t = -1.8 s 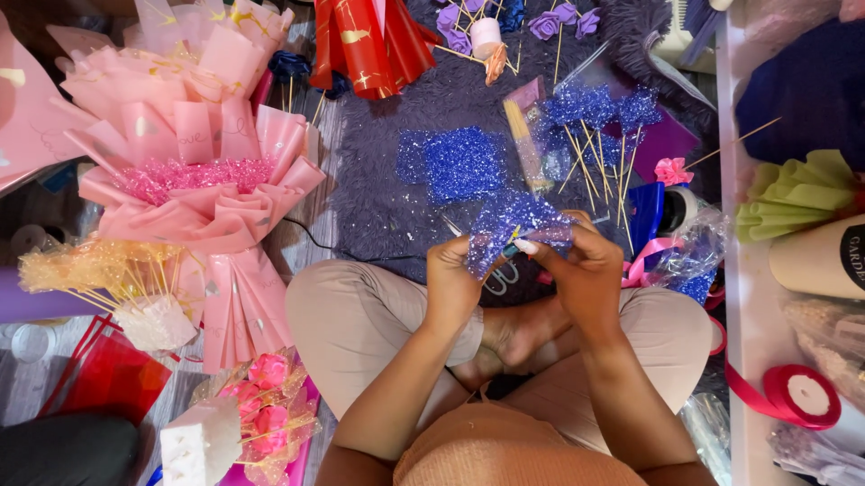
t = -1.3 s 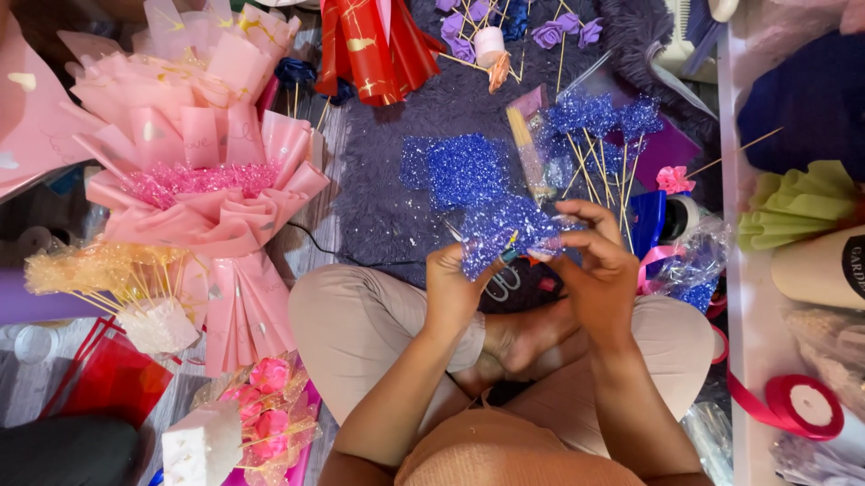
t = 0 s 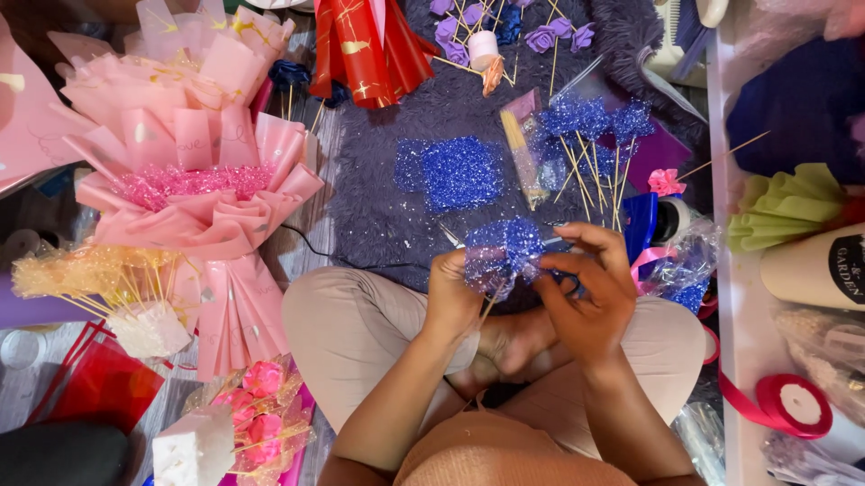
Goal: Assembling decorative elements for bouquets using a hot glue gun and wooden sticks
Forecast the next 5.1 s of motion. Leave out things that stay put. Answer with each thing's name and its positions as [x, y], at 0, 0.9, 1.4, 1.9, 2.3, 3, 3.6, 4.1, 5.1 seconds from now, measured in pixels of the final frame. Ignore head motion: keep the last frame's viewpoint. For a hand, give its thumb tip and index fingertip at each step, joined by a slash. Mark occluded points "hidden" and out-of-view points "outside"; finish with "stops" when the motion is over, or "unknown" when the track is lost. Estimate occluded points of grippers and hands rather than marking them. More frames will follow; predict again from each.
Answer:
blue glitter mesh flower on a stick: [503, 252] [498, 260] [492, 223] [489, 214] [487, 248] [537, 254] [523, 248] [516, 251] [533, 222]
left hand: [508, 267]/[502, 247] [499, 262]/[491, 255] [489, 238]/[465, 211] [490, 243]/[478, 231] [485, 256]/[485, 246] [490, 267]/[496, 227] [477, 266]/[469, 205] [452, 224]/[436, 186] [475, 256]/[484, 245]
right hand: [534, 266]/[541, 264] [534, 268]/[548, 261] [466, 285]/[462, 268] [471, 279]/[464, 280] [481, 286]/[474, 278] [536, 270]/[543, 280] [526, 276]/[528, 284] [523, 288]/[518, 292] [513, 280]/[501, 267]

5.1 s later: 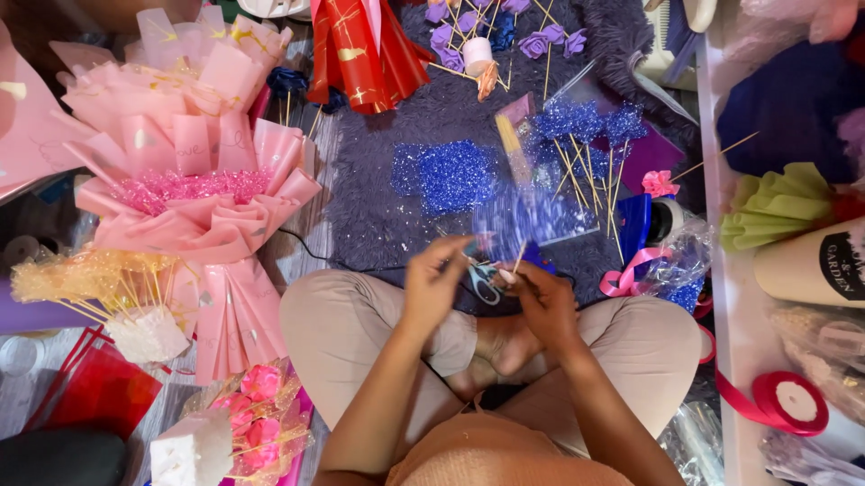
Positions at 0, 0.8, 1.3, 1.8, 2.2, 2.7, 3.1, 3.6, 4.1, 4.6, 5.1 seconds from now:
blue glitter mesh flower on a stick: [524, 220] [476, 225] [608, 118] [611, 114] [611, 114] [611, 114] hidden hidden hidden hidden hidden
blue glitter mesh piece: [408, 169] [408, 169] [408, 169] [408, 169] [408, 170] [488, 215] [494, 228] [492, 256] [504, 261] stops
left hand: [468, 255]/[477, 244] [486, 246]/[478, 236] [431, 274]/[433, 273] [415, 219]/[420, 231] [404, 187]/[400, 187] [460, 236]/[442, 188] [458, 222]/[430, 161] [462, 232]/[447, 169] [477, 244]/[486, 198] [462, 254]/[473, 234] [459, 258]/[474, 254]
right hand: [508, 279]/[495, 266] [475, 311]/[461, 304] [604, 223]/[602, 212] [592, 246]/[588, 234] [574, 260]/[572, 252] [506, 283]/[529, 220] [530, 258]/[558, 209] [549, 281]/[532, 257] [548, 279]/[532, 274] [540, 252]/[563, 260] [541, 256]/[568, 271]

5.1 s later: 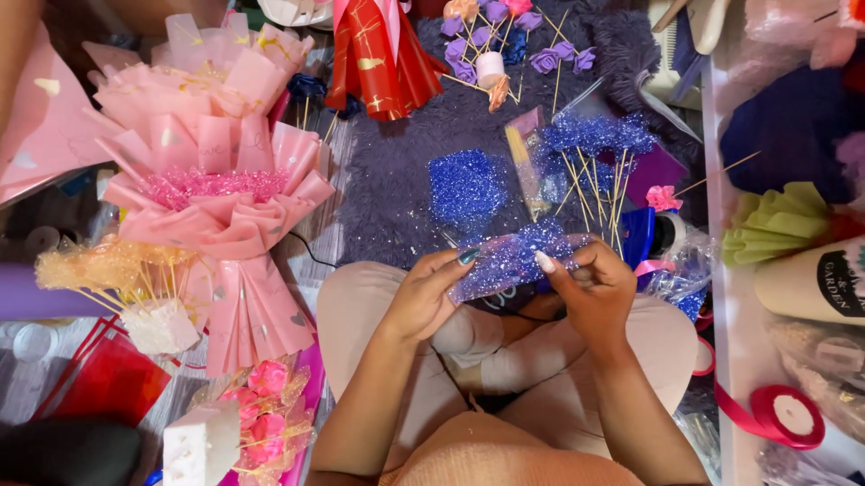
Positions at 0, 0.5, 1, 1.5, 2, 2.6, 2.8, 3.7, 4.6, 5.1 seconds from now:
blue glitter mesh piece: [516, 261] [520, 252] [523, 265] [474, 229] [394, 197] [394, 196] [395, 196] [403, 202] [468, 236] [488, 235]
blue hot glue gun: [533, 267] [533, 267] [533, 267] [533, 267] [526, 264] [523, 241] [520, 251] [526, 255] [526, 255] hidden
thin wooden stick: hidden hidden hidden hidden hidden hidden hidden [558, 221] [487, 276] [499, 267]
left hand: [470, 261]/[484, 258] [478, 333]/[474, 316] [535, 287]/[529, 272] [475, 258]/[470, 238] [394, 204]/[395, 215] [395, 205]/[390, 222] [395, 204]/[392, 220] [404, 213]/[403, 219] [470, 236]/[460, 241] [486, 256]/[478, 242]
right hand: [549, 263]/[574, 278] [554, 262]/[583, 283] [557, 280]/[588, 305] [552, 235]/[565, 234] [545, 262]/[564, 252] [547, 264]/[548, 259] [534, 263]/[551, 255] [574, 236]/[572, 234] [483, 272]/[489, 257] [498, 262]/[502, 257]

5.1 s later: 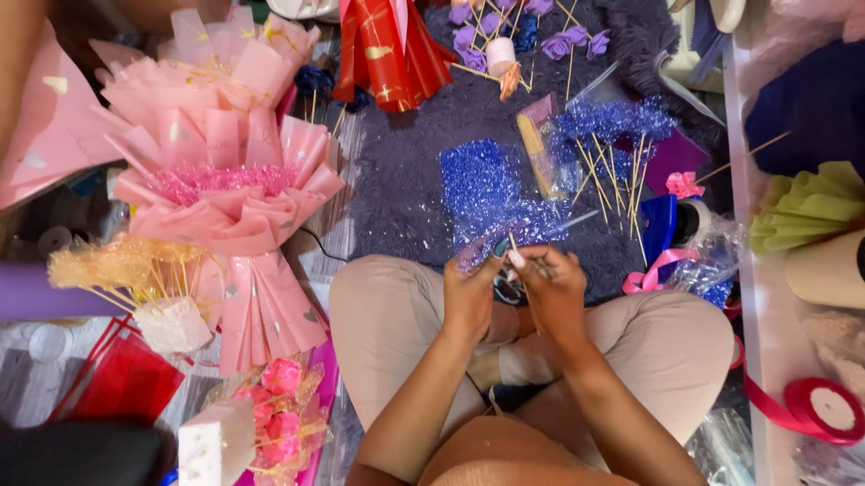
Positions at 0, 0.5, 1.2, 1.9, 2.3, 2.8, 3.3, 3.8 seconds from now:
blue glitter mesh piece: [507, 229] [519, 228] [469, 212] [466, 208] [486, 220] [497, 225] [497, 224] [457, 210]
blue hot glue gun: hidden hidden [535, 245] [592, 224] [592, 290] [569, 280] [570, 277] [554, 216]
thin wooden stick: [516, 263] [520, 285] [485, 275] [462, 267] [476, 252] [482, 254] [482, 253] [452, 244]
left hand: [503, 252]/[494, 238] [510, 252]/[502, 242] [477, 238]/[474, 234] [467, 235]/[463, 235] [486, 239]/[478, 229] [495, 241]/[487, 232] [497, 243]/[488, 232] [465, 232]/[461, 220]
right hand: [516, 258]/[519, 253] [517, 256]/[520, 251] [529, 237]/[543, 226] [568, 248]/[584, 235] [546, 304]/[567, 286] [541, 289]/[558, 286] [537, 284]/[558, 281] [545, 236]/[562, 232]

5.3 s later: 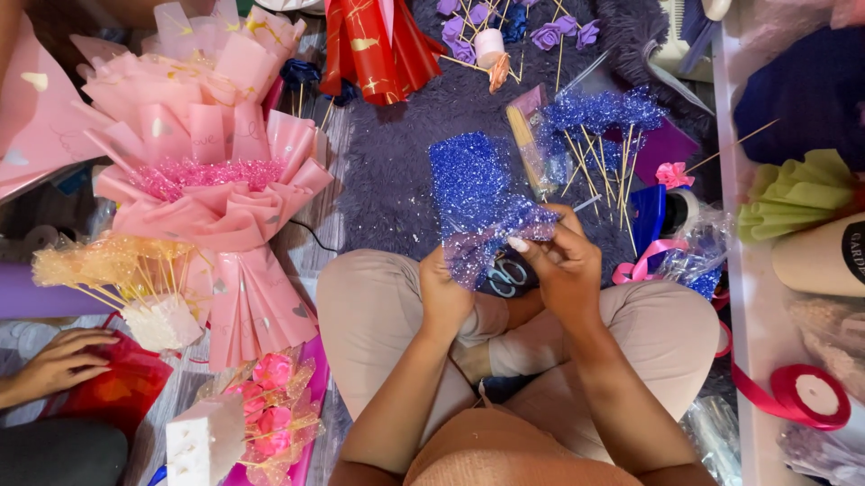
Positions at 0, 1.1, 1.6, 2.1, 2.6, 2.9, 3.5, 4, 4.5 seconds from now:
blue glitter mesh piece: [497, 235] [509, 272] [490, 270] [492, 248] [492, 239] [495, 250] [486, 245] [499, 256] [512, 283]
left hand: [493, 249]/[493, 243] [502, 269]/[495, 263] [504, 279]/[495, 258] [480, 257]/[477, 248] [489, 256]/[485, 245] [496, 255]/[491, 250] [484, 253]/[461, 231] [490, 261]/[453, 231] [479, 272]/[497, 276]
right hand: [514, 239]/[519, 232] [524, 272]/[531, 268] [568, 231]/[545, 224] [536, 228]/[553, 193] [521, 259]/[524, 253] [518, 265]/[526, 261] [512, 300]/[530, 280] [541, 252]/[543, 223] [541, 268]/[529, 247]

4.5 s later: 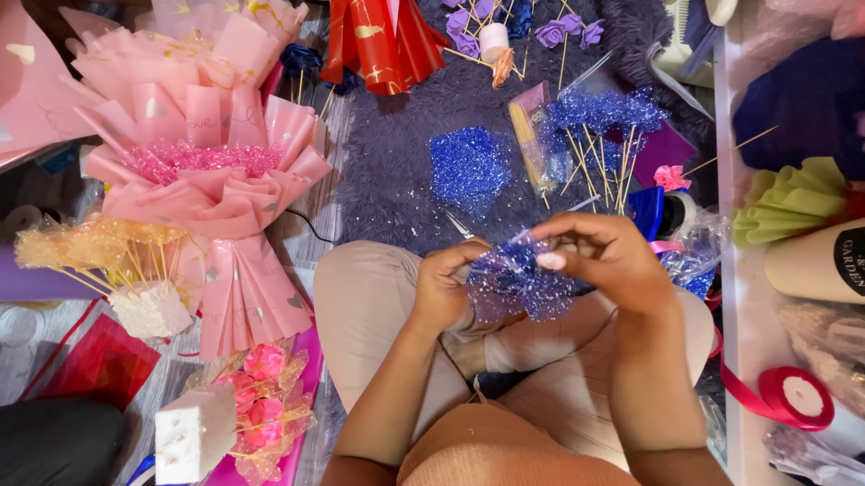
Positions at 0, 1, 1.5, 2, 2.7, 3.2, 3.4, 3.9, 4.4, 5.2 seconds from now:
blue glitter mesh piece: [518, 277] [509, 272] [515, 265] [502, 257] [498, 257] [514, 247] [502, 226] [499, 254] [476, 232] [681, 77]
thin wooden stick: hidden hidden hidden hidden hidden hidden hidden hidden [476, 274] [652, 141]
left hand: [487, 264]/[503, 270] [493, 249]/[495, 236] [504, 265]/[489, 232] [504, 257]/[497, 243] [497, 254]/[485, 254] [494, 255]/[489, 253] [487, 243]/[482, 230] [490, 245]/[481, 241] [470, 228]/[461, 223] [491, 283]/[490, 279]
right hand: [548, 263]/[535, 242] [545, 266]/[537, 241] [542, 262]/[532, 241] [539, 265]/[543, 220] [508, 248]/[521, 245] [521, 253]/[526, 240] [508, 257]/[514, 237] [503, 265]/[517, 262] [469, 282]/[465, 269] [647, 140]/[651, 138]

